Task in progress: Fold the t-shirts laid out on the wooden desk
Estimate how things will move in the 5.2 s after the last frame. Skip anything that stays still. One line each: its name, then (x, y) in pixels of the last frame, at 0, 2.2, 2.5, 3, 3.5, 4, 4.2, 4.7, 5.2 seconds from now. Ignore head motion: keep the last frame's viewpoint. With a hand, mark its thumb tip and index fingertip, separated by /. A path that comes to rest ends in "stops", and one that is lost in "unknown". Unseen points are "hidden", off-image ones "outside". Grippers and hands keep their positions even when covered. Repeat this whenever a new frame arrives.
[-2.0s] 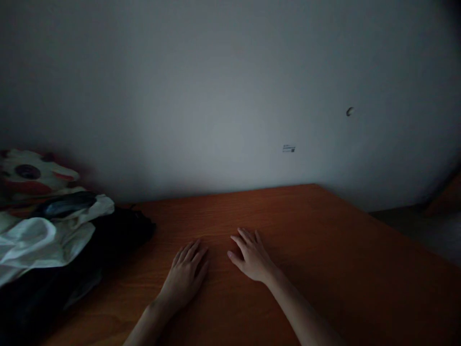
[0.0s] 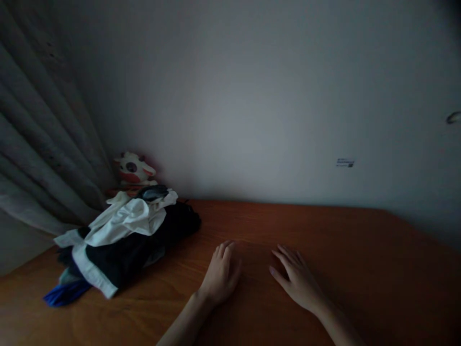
white t-shirt with dark print: (133, 213) (247, 265) (277, 258) (254, 253) (252, 257) (257, 288) (255, 283) (255, 285) (251, 280)
left hand: (237, 261)/(239, 243) (241, 234)/(242, 231) (237, 274)/(236, 245) (225, 237)/(225, 241) (223, 243)/(217, 231) (235, 271)/(231, 256) (231, 254)/(229, 255) (230, 266)/(224, 263) (210, 240)/(211, 242)
right hand: (270, 268)/(271, 253) (277, 260)/(276, 254) (308, 242)/(308, 238) (283, 262)/(284, 251) (300, 243)/(303, 237) (312, 237)/(302, 242) (312, 240)/(309, 245) (315, 239)/(309, 249) unknown

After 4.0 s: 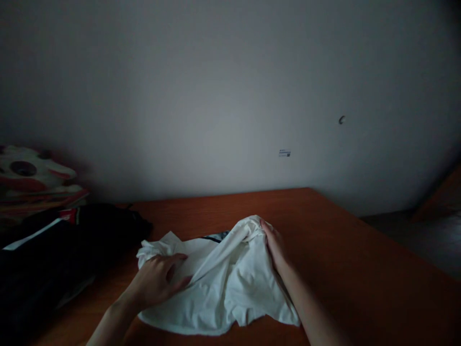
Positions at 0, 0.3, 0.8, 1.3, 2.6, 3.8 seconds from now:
white t-shirt with dark print: (218, 279) (216, 275) (216, 277) (215, 273) (208, 256) (206, 236)
left hand: (189, 273)/(187, 258) (183, 257)/(183, 258) (183, 269)/(177, 268) (157, 248)/(159, 249) (166, 243)/(167, 242) (186, 276)/(194, 262)

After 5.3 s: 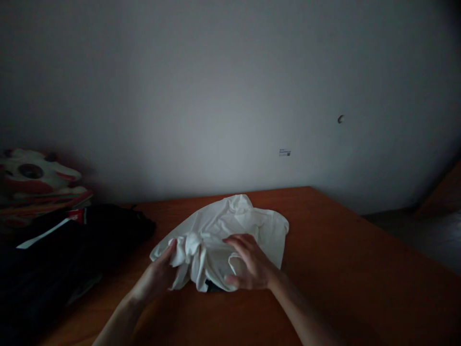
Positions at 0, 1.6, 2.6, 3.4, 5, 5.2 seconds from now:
white t-shirt with dark print: hidden (226, 234) (211, 258) (223, 251) (223, 254) (225, 256)
right hand: (228, 278)/(223, 243) (222, 271)/(218, 256) (244, 236)/(242, 239) (266, 230)/(263, 224) (278, 215)/(270, 221) (262, 225)/(267, 223)

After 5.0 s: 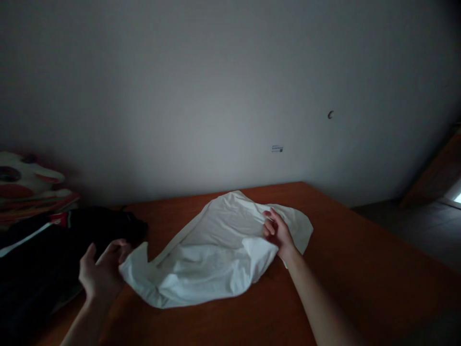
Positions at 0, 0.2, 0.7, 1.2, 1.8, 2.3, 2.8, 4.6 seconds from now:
white t-shirt with dark print: (216, 252) (219, 254) (213, 260) (215, 287) (216, 284) (212, 280) (213, 288) (174, 295)
right hand: (270, 211)/(263, 217) (255, 222)/(260, 219) (228, 257)/(225, 246) (238, 241)/(243, 228) (253, 229)/(260, 220) (264, 213)/(261, 212) (252, 231)/(254, 231) (182, 319)/(196, 267)

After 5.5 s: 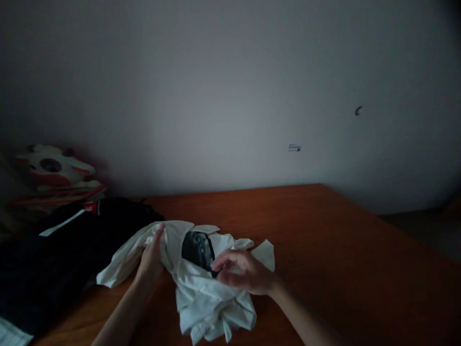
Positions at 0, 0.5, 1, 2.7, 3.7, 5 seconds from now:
white t-shirt with dark print: (200, 272) (211, 287) (217, 287) (222, 277) (221, 277) (219, 273)
left hand: (169, 227)/(175, 231) (187, 246)/(188, 252) (205, 267)/(197, 257) (169, 240)/(173, 231) unknown
right hand: (219, 282)/(213, 268) (231, 255)/(231, 249) (238, 241)/(240, 247) (271, 228)/(270, 225) (276, 222)/(277, 218) (268, 219)/(265, 219)

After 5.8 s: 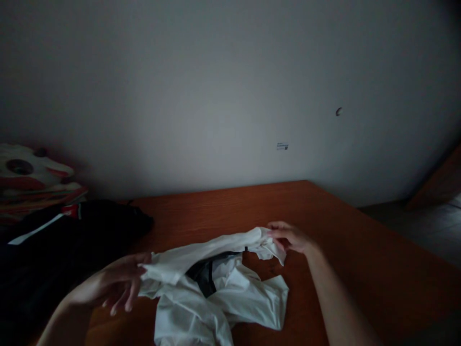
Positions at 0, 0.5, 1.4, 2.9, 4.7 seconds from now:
white t-shirt with dark print: (212, 279) (209, 261) (207, 259) (210, 244) (205, 249)
left hand: (146, 267)/(145, 278) (154, 229)/(154, 226) (191, 265)/(189, 259) (173, 237)/(173, 239) (133, 237)/(149, 243)
right hand: (268, 235)/(271, 240) (261, 214)/(258, 209) (240, 250)/(247, 246) (250, 221)/(255, 228) (276, 208)/(275, 230)

